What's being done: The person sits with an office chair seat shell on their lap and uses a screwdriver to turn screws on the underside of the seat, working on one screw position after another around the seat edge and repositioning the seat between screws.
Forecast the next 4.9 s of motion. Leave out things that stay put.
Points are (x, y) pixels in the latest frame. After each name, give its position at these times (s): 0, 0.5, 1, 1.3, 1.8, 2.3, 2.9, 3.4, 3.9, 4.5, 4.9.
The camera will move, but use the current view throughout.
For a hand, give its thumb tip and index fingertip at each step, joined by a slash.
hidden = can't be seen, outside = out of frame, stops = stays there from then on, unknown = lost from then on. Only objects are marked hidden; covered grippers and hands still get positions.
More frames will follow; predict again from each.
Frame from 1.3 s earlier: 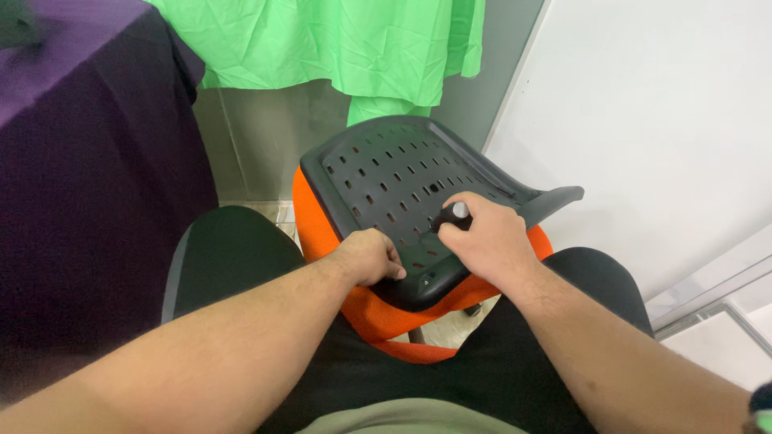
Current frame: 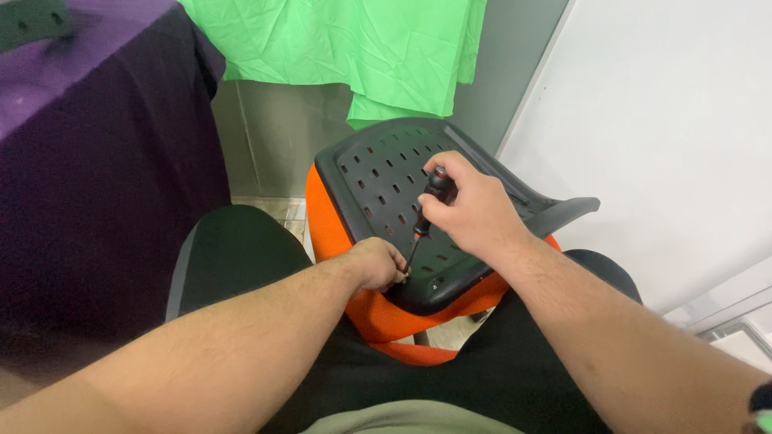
left hand: (404, 279)/(407, 277) (406, 280)/(409, 276) (401, 279)/(412, 274) (426, 253)/(417, 233) (423, 228)/(429, 227) (425, 232)/(430, 228) (422, 230)/(431, 223) (422, 230)/(433, 224) (423, 229)/(433, 225) (427, 236)/(424, 218) (423, 231)/(435, 225)
right hand: (426, 200)/(432, 172) (413, 193)/(411, 160) (415, 191)/(412, 159) (424, 185)/(421, 162) (441, 172)/(423, 172) (439, 173)/(426, 172) (444, 177)/(428, 178) (447, 176)/(426, 174) (441, 173)/(425, 169) (438, 173)/(429, 173) (445, 178)/(428, 175)

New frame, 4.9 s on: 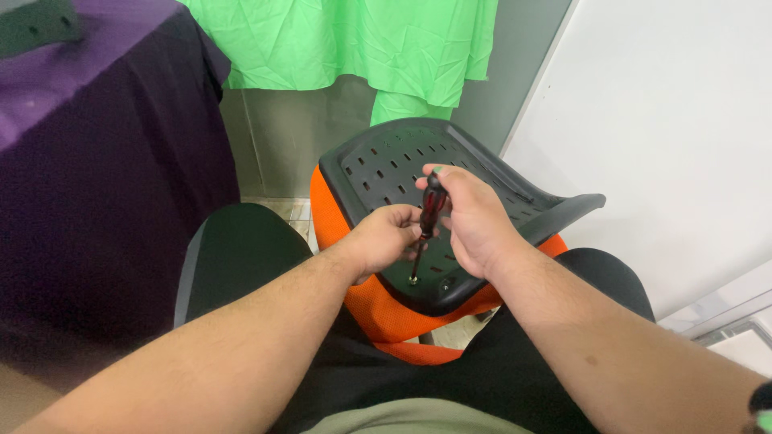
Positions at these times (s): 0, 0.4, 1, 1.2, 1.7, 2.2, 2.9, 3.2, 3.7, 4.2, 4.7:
left hand: (424, 230)/(437, 224) (426, 243)/(421, 223) (426, 239)/(427, 225) (426, 241)/(423, 221) (424, 241)/(426, 221) (420, 231)/(431, 219) (427, 240)/(425, 218) (424, 240)/(428, 218) (425, 244)/(422, 220) (422, 232)/(432, 214) (423, 242)/(420, 222)
right hand: (445, 177)/(429, 174) (431, 179)/(430, 173) (428, 177)/(429, 172) (432, 177)/(424, 173) (434, 184)/(420, 174) (437, 187)/(424, 180) (424, 186)/(426, 176) (422, 192)/(429, 180) (421, 187)/(424, 176) (434, 190)/(422, 175) (426, 189)/(430, 177)

